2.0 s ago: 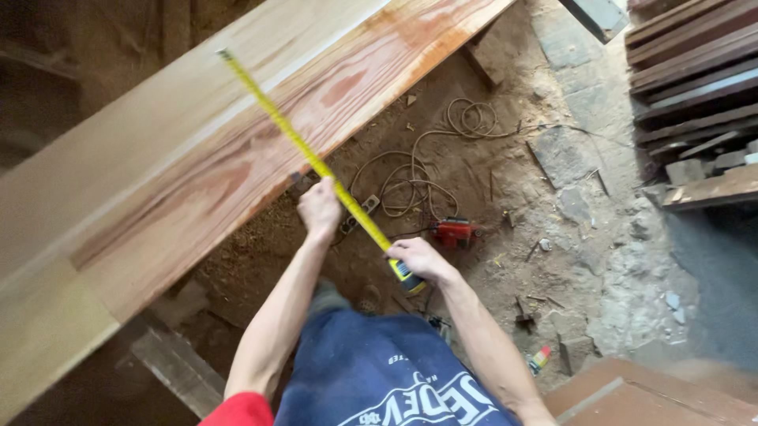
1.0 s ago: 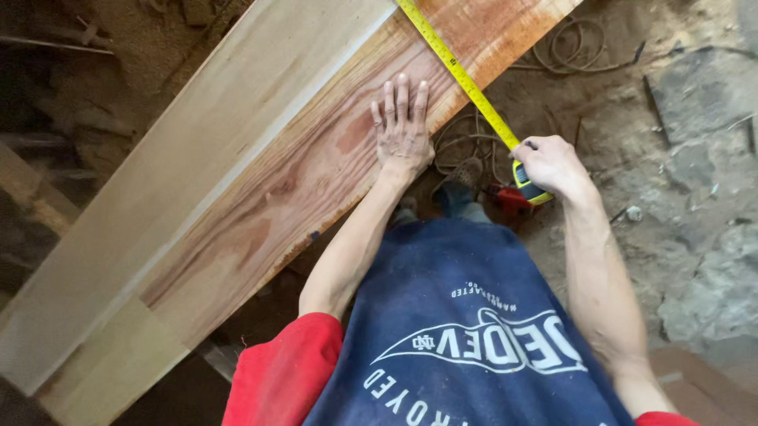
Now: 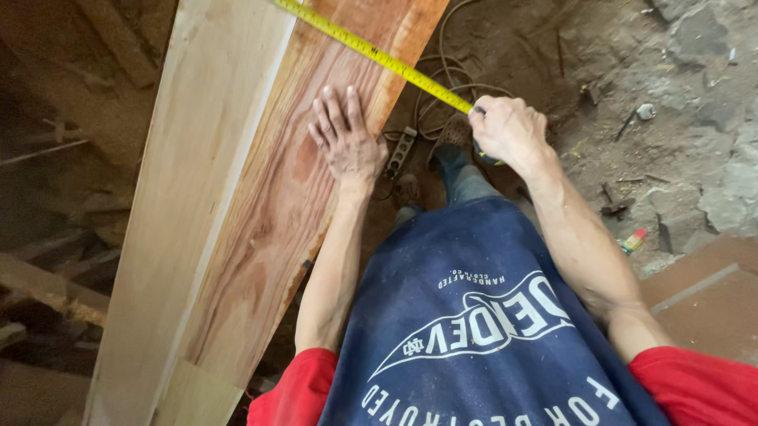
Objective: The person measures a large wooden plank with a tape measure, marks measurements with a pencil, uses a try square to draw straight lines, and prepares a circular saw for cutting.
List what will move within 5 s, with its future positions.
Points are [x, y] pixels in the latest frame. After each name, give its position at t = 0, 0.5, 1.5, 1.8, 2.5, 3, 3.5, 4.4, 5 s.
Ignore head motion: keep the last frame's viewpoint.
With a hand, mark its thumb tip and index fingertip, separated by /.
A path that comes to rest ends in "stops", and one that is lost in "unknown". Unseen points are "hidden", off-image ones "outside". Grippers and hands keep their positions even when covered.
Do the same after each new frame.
yellow and black tape measure: [489, 147] [516, 112] outside outside outside outside outside outside outside
left hand: [379, 134]/[350, 87] [418, 80]/[377, 41] outside outside outside outside outside outside outside
right hand: [474, 111]/[479, 113] [494, 80]/[493, 85] outside outside outside outside outside outside outside

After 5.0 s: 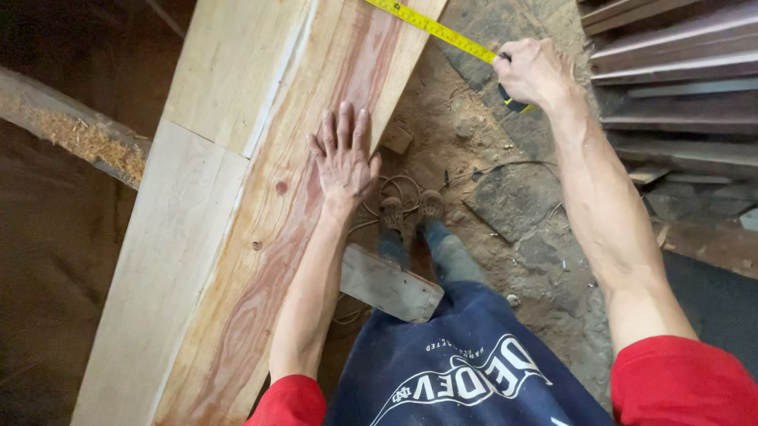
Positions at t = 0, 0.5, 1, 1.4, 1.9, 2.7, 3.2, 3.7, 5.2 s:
yellow and black tape measure: [515, 93] [512, 90] [487, 125] [478, 127] [481, 158] [419, 246] [418, 386] [393, 304] hidden
left hand: [379, 158]/[362, 109] [379, 157]/[363, 108] [381, 153]/[363, 110] [385, 148]/[362, 110] [385, 146]/[363, 108] [343, 247]/[321, 238] [392, 377]/[389, 370] [440, 367]/[438, 361] [392, 421]/[390, 413]
right hand: [504, 59]/[508, 70] [497, 63]/[499, 71] [468, 97]/[466, 105] [457, 104]/[455, 113] [467, 126]/[462, 127] [398, 236]/[387, 232] [399, 401]/[389, 374] [385, 315]/[383, 289] [361, 392]/[362, 382]

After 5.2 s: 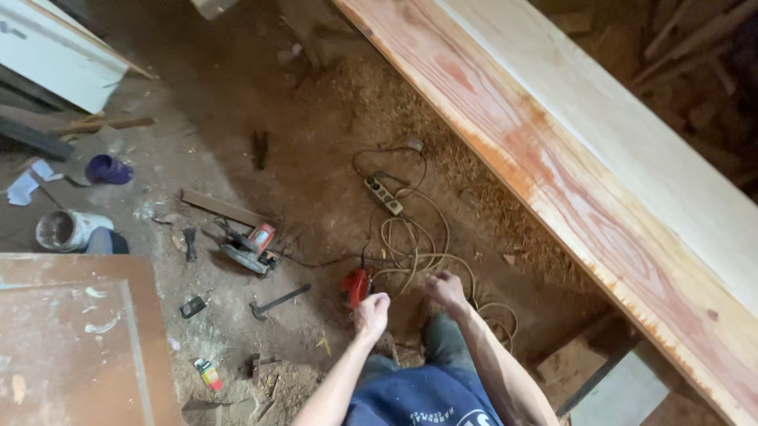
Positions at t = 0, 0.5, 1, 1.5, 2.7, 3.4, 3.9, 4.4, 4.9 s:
large wooden plank: [580, 166] [580, 166] [580, 166] [467, 70] [464, 42] [462, 43] [453, 40] [425, 37] [543, 116]
left hand: [386, 297]/[386, 294] [395, 184]/[394, 186] [383, 91]/[384, 98] [370, 45]/[370, 55] [378, 29]/[379, 46] [376, 29]/[375, 46] [373, 23]/[369, 45] [379, 29]/[385, 15] [436, 103]/[460, 98]
right hand: [428, 277]/[429, 279] [433, 165]/[432, 166] [410, 84]/[413, 99] [421, 92]/[413, 96] [427, 91]/[422, 93] [426, 89]/[420, 92] [420, 80]/[413, 84] [420, 79]/[411, 87] [481, 136]/[463, 148]

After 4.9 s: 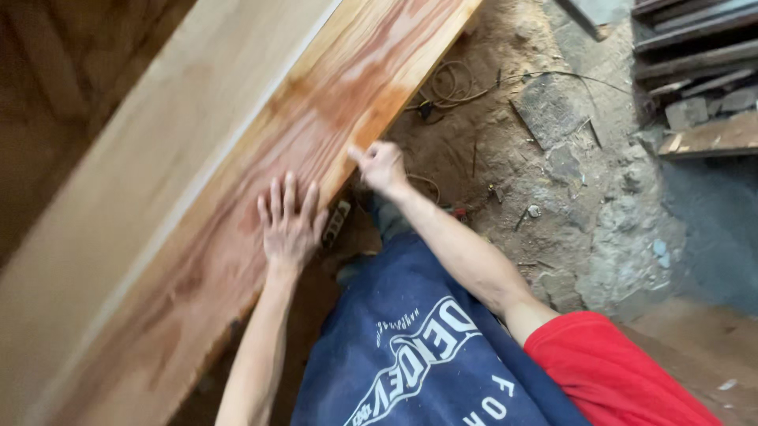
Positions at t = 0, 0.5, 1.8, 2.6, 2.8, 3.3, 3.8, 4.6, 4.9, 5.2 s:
dark pencil: [521, 219] [521, 219] [521, 219] [521, 219] [521, 219] [521, 219] [524, 221] [534, 241] [547, 232] [486, 212]
left hand: [324, 214]/[312, 187] [324, 210]/[313, 182] [405, 218]/[406, 212] [450, 224]/[446, 219] [435, 236]/[431, 230] [531, 247]/[523, 242] [549, 243]/[544, 242] [532, 258]/[524, 258] [536, 247]/[527, 243] [445, 304]/[437, 299]
right hand: [350, 151]/[364, 168] [344, 164]/[366, 175] [479, 219]/[475, 226] [508, 281]/[503, 285] [514, 300]/[509, 304] [552, 250]/[547, 254] [524, 231]/[522, 233] [536, 243]/[531, 245] [548, 236]/[544, 240] [488, 229]/[486, 229]

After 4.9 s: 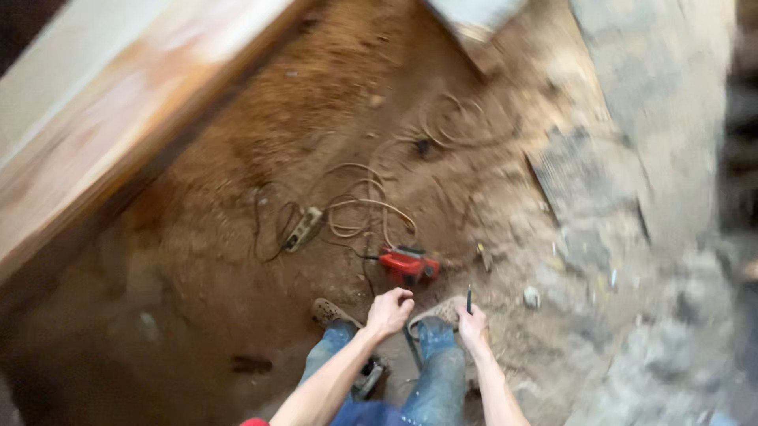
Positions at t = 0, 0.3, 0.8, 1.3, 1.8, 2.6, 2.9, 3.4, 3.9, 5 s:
large wooden plank: [124, 101] [124, 101] [124, 101] [124, 101] [124, 101] [124, 101] outside outside outside outside
dark pencil: [469, 301] [355, 240] [102, 334] [63, 329] outside outside outside outside outside hidden
left hand: [411, 302]/[409, 295] [260, 316]/[263, 310] [149, 390]/[155, 385] outside outside outside outside outside outside outside
right hand: [459, 303]/[456, 307] [340, 252]/[345, 254] [102, 351]/[108, 348] [61, 345]/[73, 342] outside outside outside outside outside unknown

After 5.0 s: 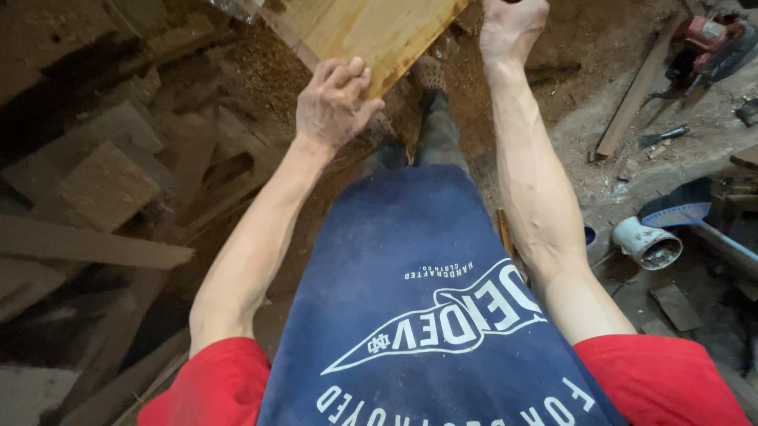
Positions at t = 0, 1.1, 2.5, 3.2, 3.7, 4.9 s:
large wooden plank: [361, 30] outside outside hidden hidden hidden
left hand: [378, 104]/[364, 71] outside unknown

